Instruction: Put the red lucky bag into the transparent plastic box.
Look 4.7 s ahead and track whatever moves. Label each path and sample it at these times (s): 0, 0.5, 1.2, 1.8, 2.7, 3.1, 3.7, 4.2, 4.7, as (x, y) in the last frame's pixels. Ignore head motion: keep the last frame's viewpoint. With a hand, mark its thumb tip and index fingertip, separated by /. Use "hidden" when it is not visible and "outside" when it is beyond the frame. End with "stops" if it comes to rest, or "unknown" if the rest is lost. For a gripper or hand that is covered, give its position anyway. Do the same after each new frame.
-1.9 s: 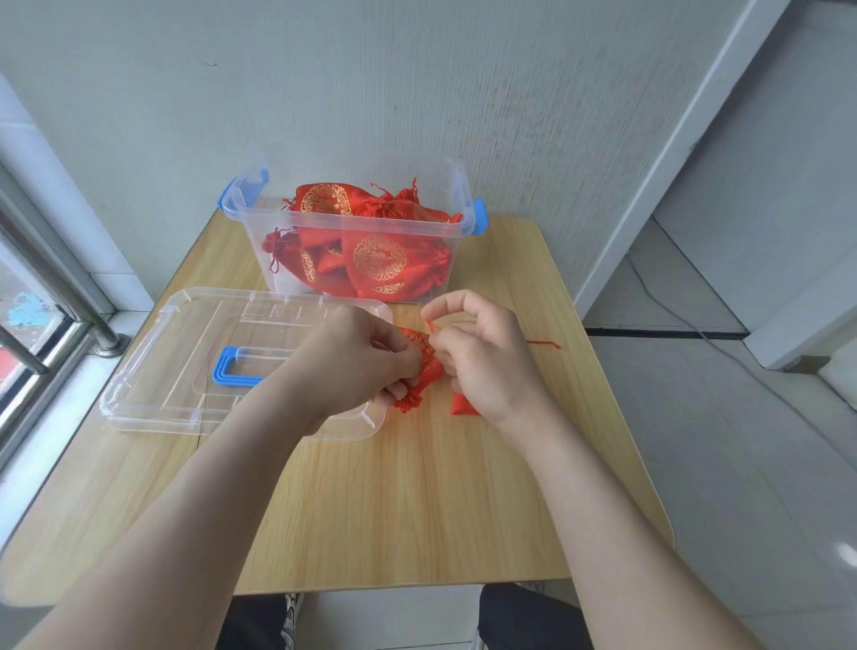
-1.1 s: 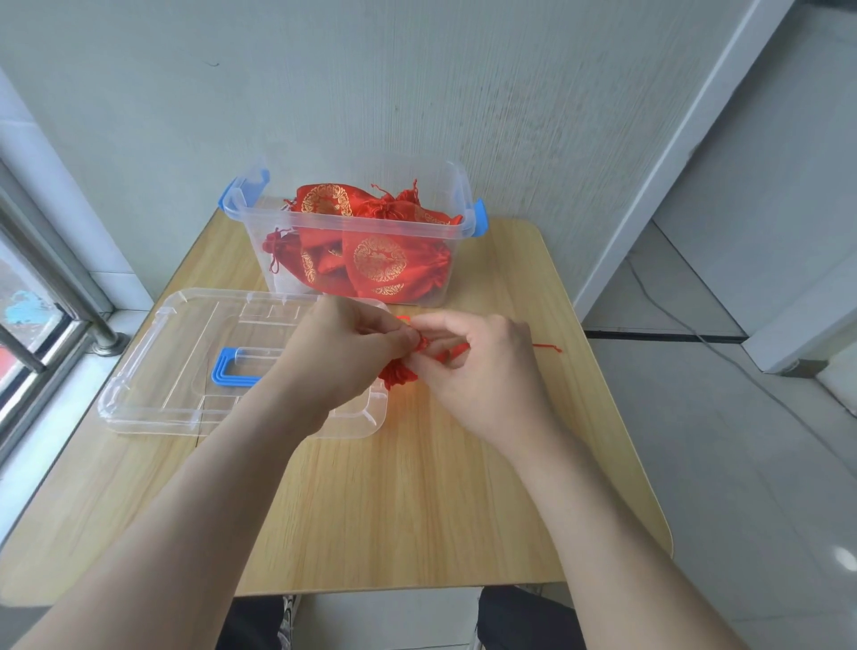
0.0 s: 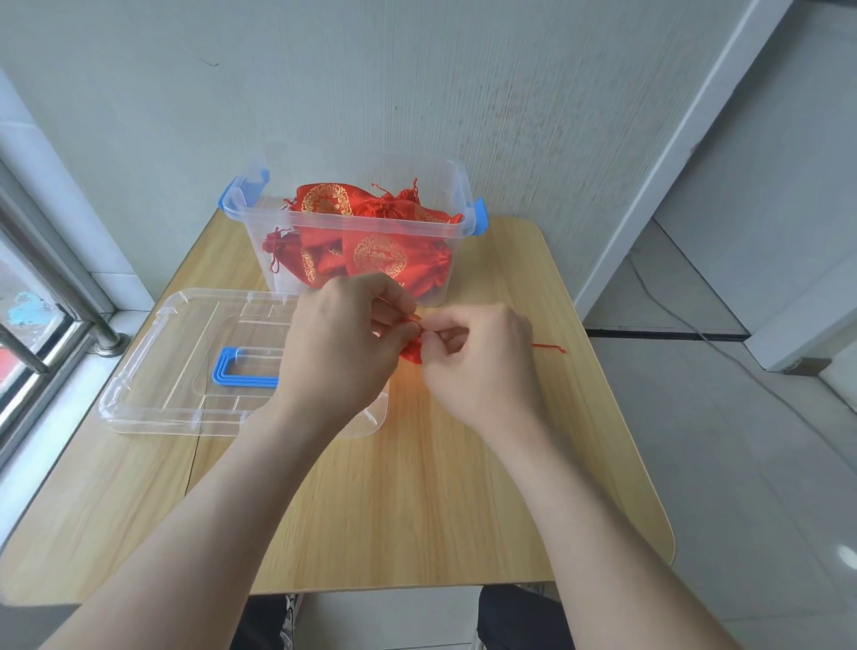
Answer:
red drawstring lucky bag with gold emblem: (415, 348) (423, 341) (425, 329) (415, 360) (418, 349) (419, 346) (410, 322) (428, 136) (385, 188)
left hand: (408, 329)/(410, 316) (404, 326)/(411, 322) (412, 335)/(410, 345) (427, 282)/(387, 356) (405, 303)/(367, 359) (396, 299)/(352, 347) (346, 244)/(369, 284) (340, 302)/(352, 309) (352, 324)/(365, 339)
right hand: (436, 336)/(413, 340) (420, 344)/(422, 342) (421, 347)/(419, 339) (417, 352)/(411, 346) (433, 346)/(434, 346) (435, 342)/(435, 340) (439, 293)/(438, 312) (443, 176)/(454, 143) (390, 200)/(394, 227)

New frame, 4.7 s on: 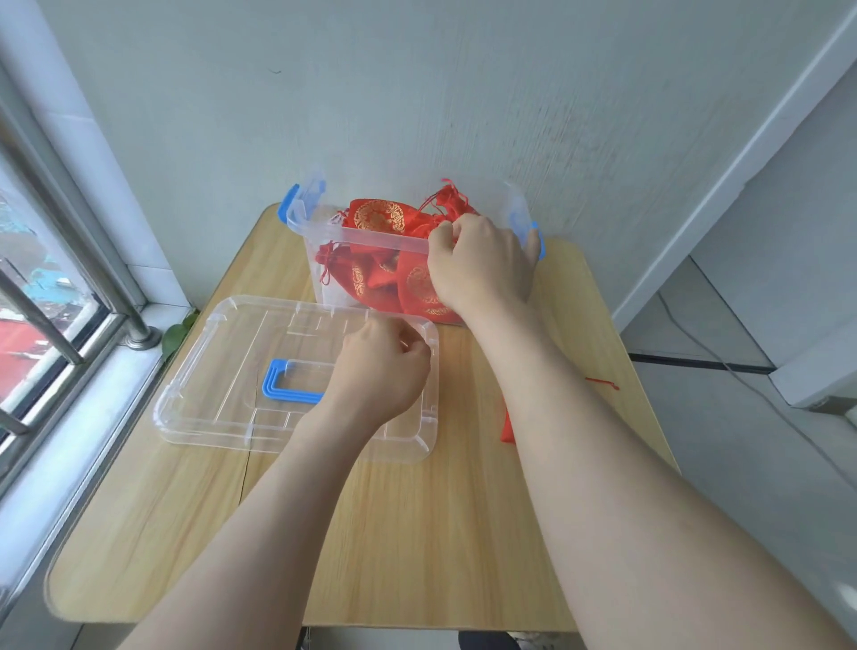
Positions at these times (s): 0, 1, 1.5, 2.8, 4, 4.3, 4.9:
red drawstring lucky bag with gold emblem: (451, 210) (478, 222) stops
red drawstring lucky bag with gold emblem: (509, 426) (503, 424) (523, 358) (505, 376) (528, 392) (526, 401) (527, 422)
left hand: (408, 346)/(420, 362) (447, 380)/(458, 392) (460, 290)/(470, 320) (387, 265)/(419, 265) (491, 359)/(493, 372) (490, 367)/(491, 379) (504, 373)/(512, 402)
right hand: (455, 222)/(452, 247) (531, 380)/(561, 348) (533, 335)/(524, 314) (592, 344)/(579, 324) (541, 324)/(518, 337) (549, 293)/(513, 336) (509, 316)/(504, 366)

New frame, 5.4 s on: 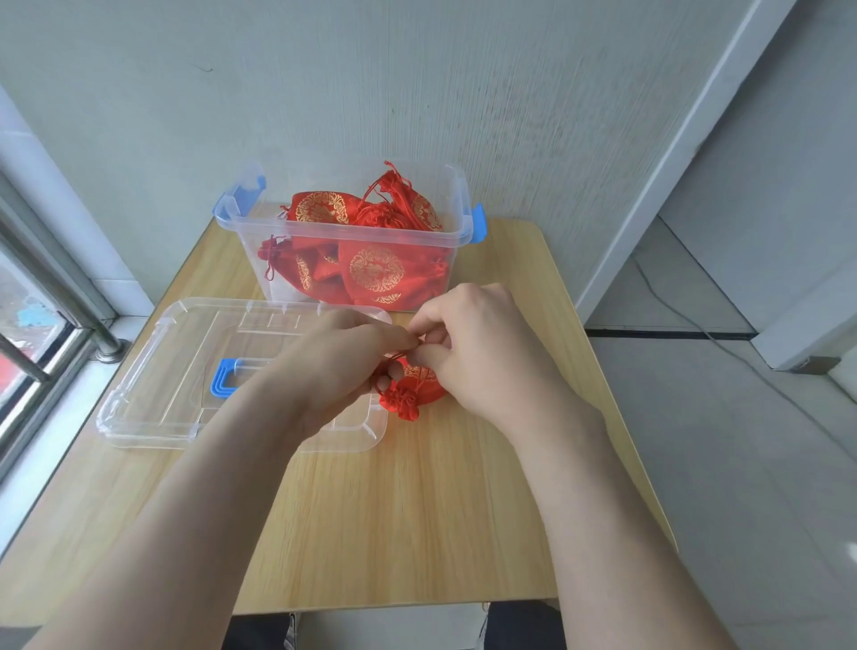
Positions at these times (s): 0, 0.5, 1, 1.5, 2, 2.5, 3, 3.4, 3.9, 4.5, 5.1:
red drawstring lucky bag with gold emblem: (419, 382) (422, 366) (424, 367) (428, 371) (433, 367) (431, 367) (423, 385) (429, 381) (427, 375) (420, 374) (399, 376)
left hand: (403, 345)/(411, 361) (387, 348)/(404, 345) (361, 337)/(373, 351) (384, 365)/(357, 405) (422, 376)/(404, 414) (410, 373)/(374, 397) (424, 326)/(411, 355) (407, 329)/(413, 359) (418, 344)/(416, 355) (401, 374)/(404, 386) (398, 355)/(406, 367)
right hand: (414, 353)/(403, 345) (421, 334)/(421, 345) (431, 341)/(432, 347) (470, 388)/(452, 381) (423, 386)/(460, 385) (447, 390)/(451, 372) (429, 372)/(424, 366) (419, 342)/(418, 369) (420, 333)/(424, 364) (431, 325)/(418, 324) (412, 359)/(407, 343)

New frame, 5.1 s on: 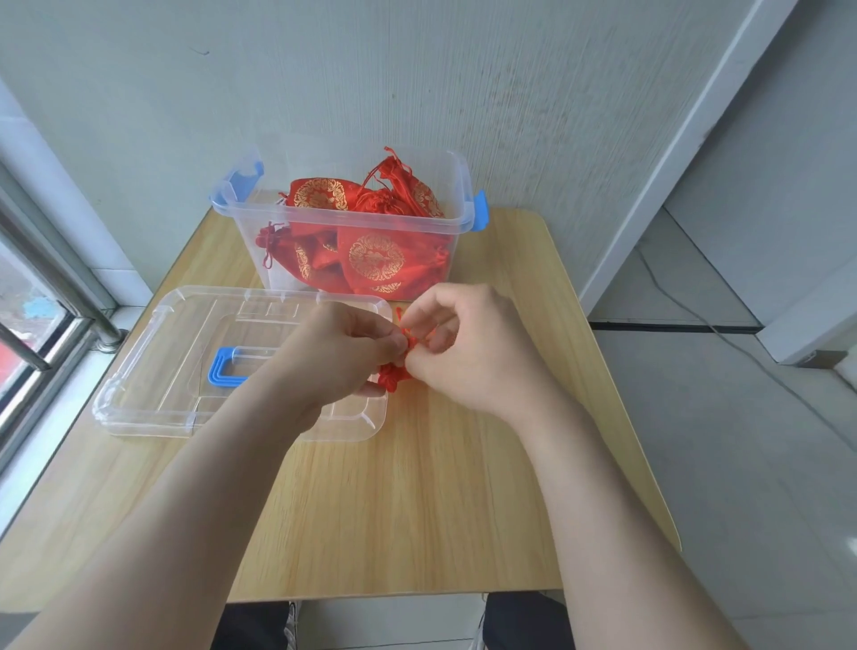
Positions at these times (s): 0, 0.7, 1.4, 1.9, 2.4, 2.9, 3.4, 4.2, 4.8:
red drawstring lucky bag with gold emblem: (398, 365) (402, 365) (403, 342) (420, 341) (421, 341) (431, 358) (424, 354) (424, 367) (411, 326)
left hand: (397, 344)/(405, 356) (403, 361)/(384, 330) (404, 344)/(398, 329) (407, 334)/(405, 317) (413, 323)/(417, 311) (416, 337)/(410, 350) (343, 301)/(341, 330) (422, 305)/(394, 318) (395, 271)/(380, 297)
right hand: (411, 347)/(406, 331) (415, 348)/(384, 354) (429, 338)/(413, 353) (419, 342)/(417, 338) (419, 329)/(421, 327) (423, 349)/(415, 343) (420, 358)/(421, 337) (421, 342)/(419, 366) (409, 319)/(413, 295)

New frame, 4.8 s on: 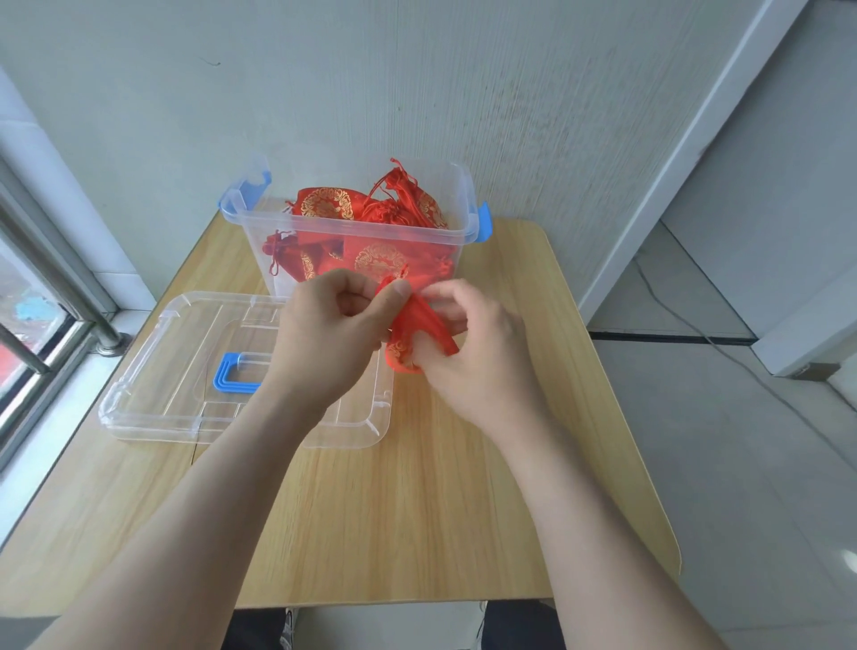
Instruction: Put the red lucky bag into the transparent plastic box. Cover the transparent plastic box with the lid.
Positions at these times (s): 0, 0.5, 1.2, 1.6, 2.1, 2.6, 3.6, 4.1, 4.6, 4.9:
red drawstring lucky bag with gold emblem: (416, 335) (447, 204) (379, 179) (376, 189) (372, 202) (368, 216) hidden hidden hidden hidden
clear plastic lid with blue handle: (252, 369) (252, 369) (252, 369) (252, 369) (252, 369) (263, 373) (329, 170) (348, 179) (352, 201) (346, 238)
transparent plastic box with blue latches: (355, 240) (355, 240) (355, 240) (355, 240) (355, 240) (355, 240) (355, 240) (355, 240) (356, 256) (347, 295)
left hand: (403, 281)/(386, 305) (332, 291)/(342, 312) (338, 321)/(352, 332) (325, 318)/(337, 318) (262, 339)/(253, 320) (234, 367)/(184, 362) (187, 243)/(145, 202) (260, 263)/(237, 159) (223, 228)/(231, 220) (184, 247)/(189, 263)
right hand: (414, 328)/(419, 304) (469, 213)/(477, 203) (395, 181)/(407, 162) (314, 192)/(351, 219) (338, 259)/(338, 234) (382, 381)/(393, 393) (477, 213)/(497, 191) (432, 189)/(473, 175) (454, 221)/(471, 183) (457, 256)/(476, 220)

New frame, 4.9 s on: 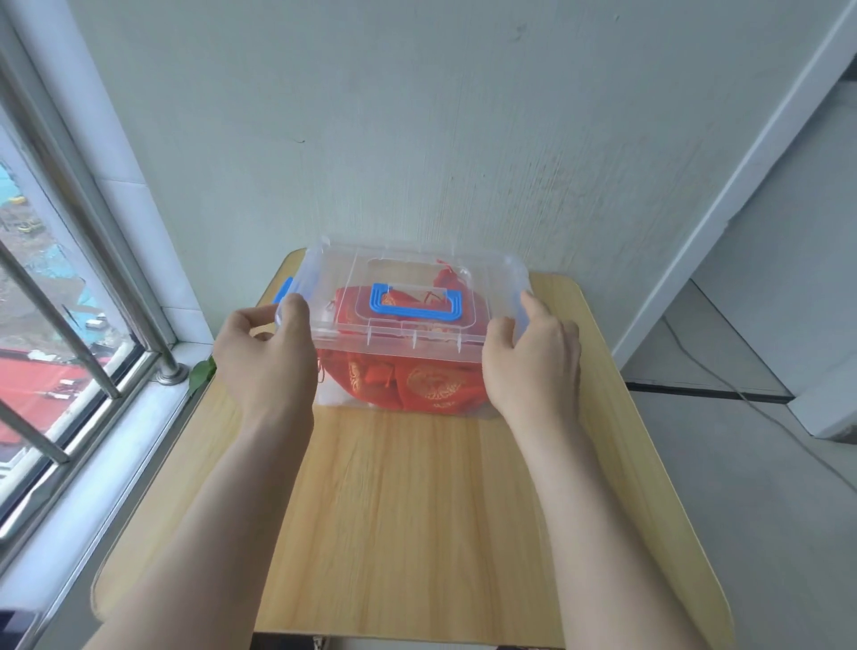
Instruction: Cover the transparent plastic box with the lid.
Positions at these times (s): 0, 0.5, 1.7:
clear plastic lid with blue handle: (414, 295) (415, 294) (449, 252)
transparent plastic box with blue latches: (410, 344) (413, 343) (445, 294)
left hand: (288, 301)/(285, 313) (293, 301)/(285, 280) (395, 359)/(373, 338)
right hand: (514, 316)/(529, 283) (508, 323)/(555, 312) (466, 299)/(444, 270)

